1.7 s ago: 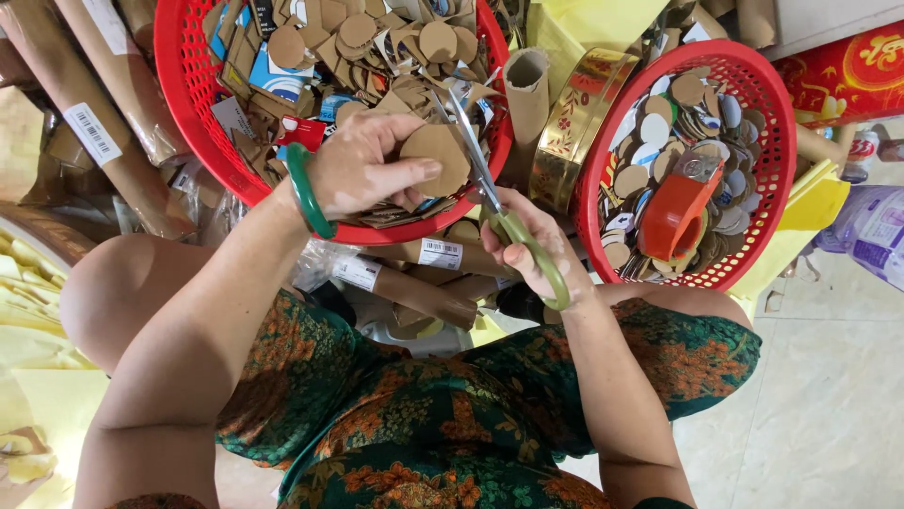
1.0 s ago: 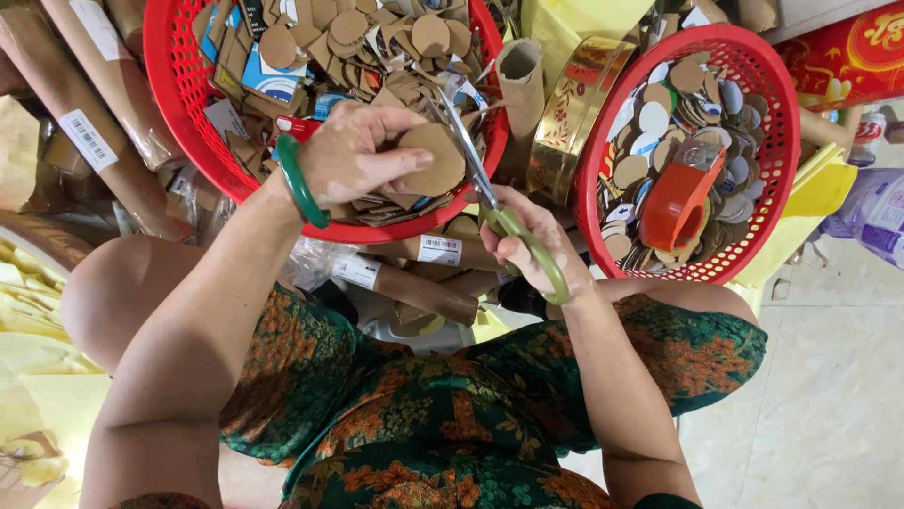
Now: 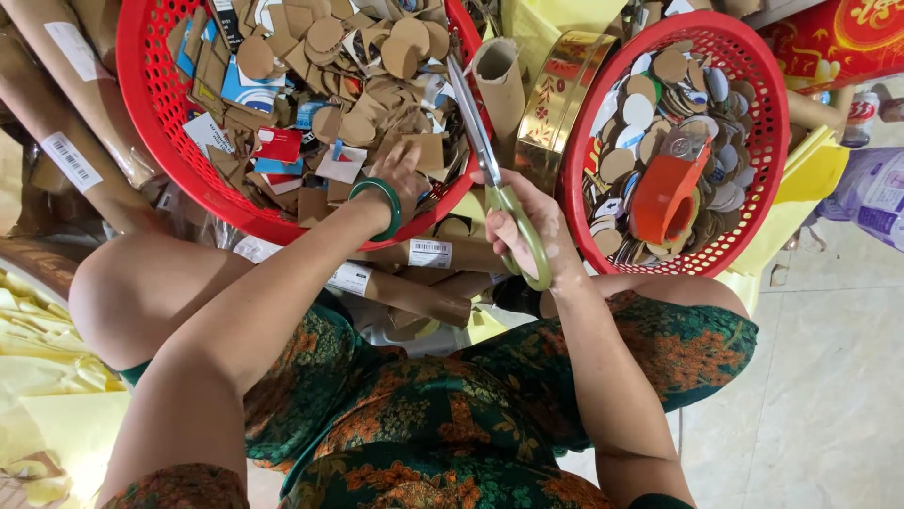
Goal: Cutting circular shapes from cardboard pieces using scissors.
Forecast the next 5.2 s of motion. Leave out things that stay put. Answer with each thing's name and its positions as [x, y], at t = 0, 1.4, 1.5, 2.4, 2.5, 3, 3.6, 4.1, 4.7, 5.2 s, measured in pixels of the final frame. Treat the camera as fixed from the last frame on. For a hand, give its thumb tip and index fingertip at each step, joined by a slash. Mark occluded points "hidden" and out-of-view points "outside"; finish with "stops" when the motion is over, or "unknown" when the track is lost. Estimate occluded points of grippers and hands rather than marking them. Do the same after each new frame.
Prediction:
green-handled scissors: [496, 184] [457, 205] [453, 205] [449, 205] [447, 206] [445, 210] [444, 210] [443, 210] [446, 208] [437, 215]
cardboard piece with green patch: [420, 153] [410, 147] [407, 149] [409, 166] [401, 164] [398, 165] [378, 150] [383, 157] [398, 161] [389, 175]
left hand: [412, 193]/[427, 185] [408, 154]/[401, 132] [409, 161]/[402, 137] [396, 168]/[393, 126] [403, 174]/[394, 128] [385, 159]/[385, 133] [372, 132]/[355, 114] [380, 139]/[363, 126] [397, 163]/[396, 140] [389, 178]/[391, 156]
right hand: [485, 208]/[478, 177] [451, 265]/[449, 175] [447, 263]/[447, 179] [458, 271]/[437, 194] [457, 273]/[439, 198] [449, 270]/[434, 191] [441, 261]/[431, 198] [441, 262]/[429, 199] [451, 265]/[432, 191] [449, 276]/[427, 194]

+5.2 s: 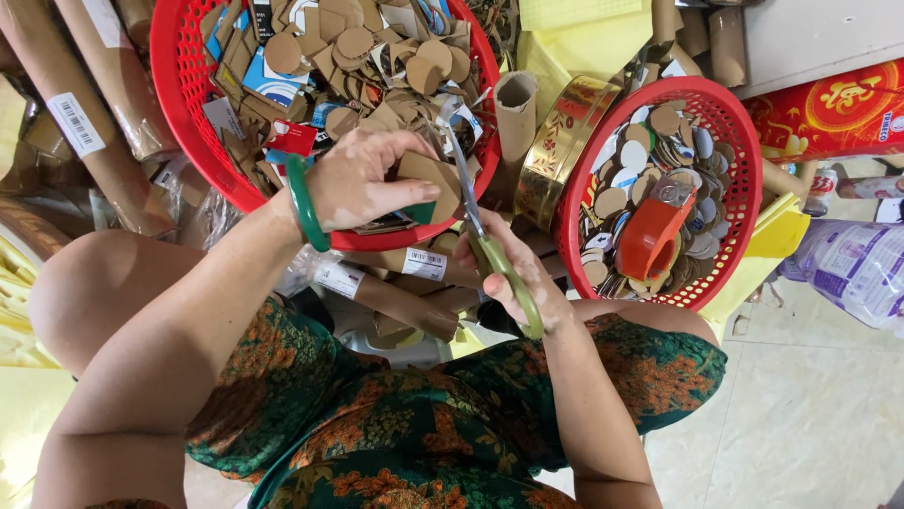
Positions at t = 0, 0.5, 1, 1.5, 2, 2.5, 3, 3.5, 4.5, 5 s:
green-handled scissors: [479, 230] [485, 224] [494, 220] [491, 223] [491, 221] [493, 210] [514, 196] [507, 201] [519, 200] [502, 220]
cardboard piece with green patch: [427, 188] [423, 156] [448, 173] [439, 179] [430, 172] [436, 167] [431, 68] stops
left hand: [437, 191]/[436, 170] [422, 155]/[417, 132] [439, 176]/[443, 163] [428, 167]/[432, 152] [422, 158]/[421, 142] [433, 151]/[432, 138] [412, 186]/[416, 149] [407, 194]/[408, 173] [414, 130]/[452, 129] [452, 153]/[458, 130]
right hand: [494, 288]/[464, 210] [484, 267]/[468, 216] [500, 274]/[473, 208] [500, 279]/[476, 206] [490, 267]/[478, 211] [492, 254]/[477, 204] [505, 223]/[494, 191] [495, 227]/[488, 190] [518, 231]/[496, 187] [500, 279]/[488, 186]

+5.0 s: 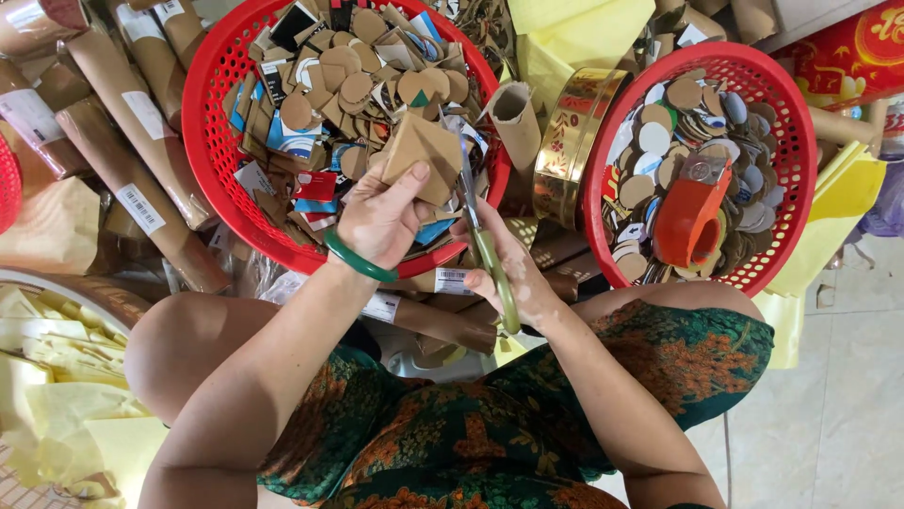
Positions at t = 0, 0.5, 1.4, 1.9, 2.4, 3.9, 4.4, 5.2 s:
plain brown cardboard piece: [422, 160] [427, 167] [408, 199] [400, 202] [399, 196] [382, 170] [399, 187] [397, 202]
left hand: [418, 170]/[422, 147] [417, 177]/[425, 158] [415, 210]/[425, 194] [405, 208]/[412, 191] [425, 204]/[420, 184] [399, 172]/[400, 150] [421, 190]/[422, 175] [419, 215]/[412, 195]
right hand: [471, 285]/[467, 194] [466, 266]/[467, 210] [494, 293]/[468, 225] [487, 291]/[468, 226] [472, 294]/[451, 218] [461, 280]/[452, 221] [474, 282]/[451, 218] [480, 291]/[454, 233]

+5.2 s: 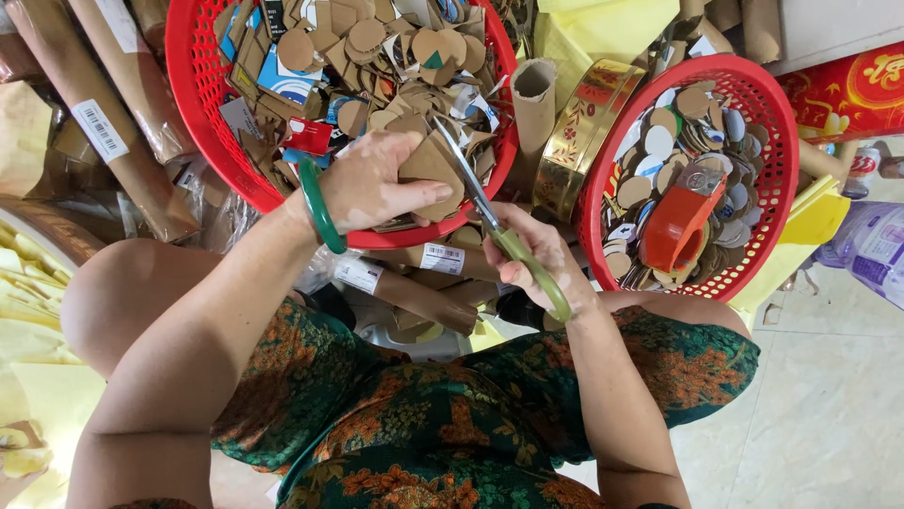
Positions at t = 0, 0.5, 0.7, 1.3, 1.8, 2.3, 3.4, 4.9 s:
green-handled scissors: [494, 226] [496, 221] [493, 222] [491, 218] [493, 220] [497, 213] [511, 198] [502, 199]
plain brown cardboard piece: [431, 177] [434, 171] [433, 175] [418, 148] [433, 173] [441, 170] [420, 43] [420, 43]
left hand: [447, 193]/[436, 171] [441, 170]/[447, 164] [446, 176]/[446, 161] [425, 147]/[434, 141] [452, 178]/[459, 161] [455, 176]/[460, 166] [415, 190]/[423, 157] [435, 142]/[430, 96]
right hand: [508, 280]/[475, 217] [506, 274]/[478, 207] [511, 274]/[475, 209] [496, 269]/[476, 206] [502, 273]/[476, 208] [504, 267]/[480, 198] [495, 233]/[498, 190] [503, 245]/[486, 189]

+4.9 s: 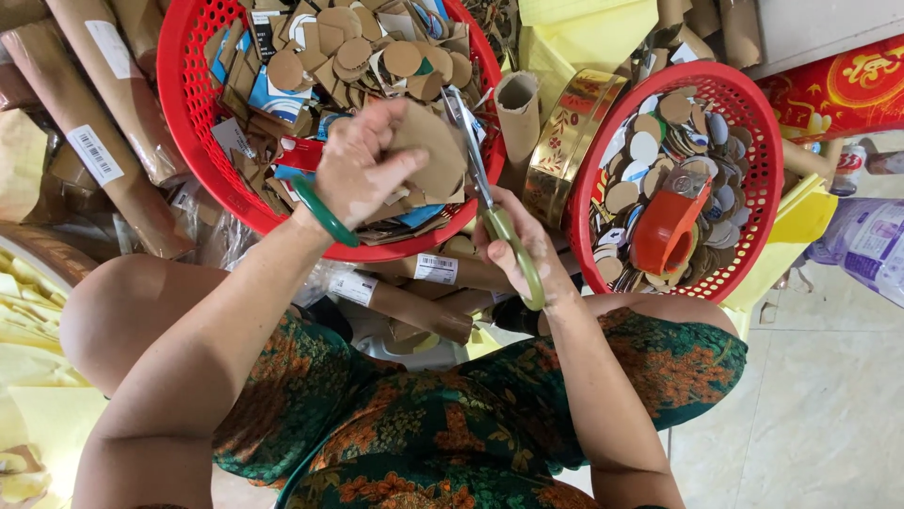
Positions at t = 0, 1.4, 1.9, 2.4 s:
larger brown cardboard piece: [425, 150] [426, 152] [424, 163] [423, 172]
left hand: [422, 152]/[416, 108] [435, 168]/[435, 132] [435, 178]/[438, 156] [432, 189]/[436, 159]
right hand: [491, 250]/[474, 196] [489, 259]/[470, 194] [496, 267]/[472, 207] [497, 275]/[470, 209]

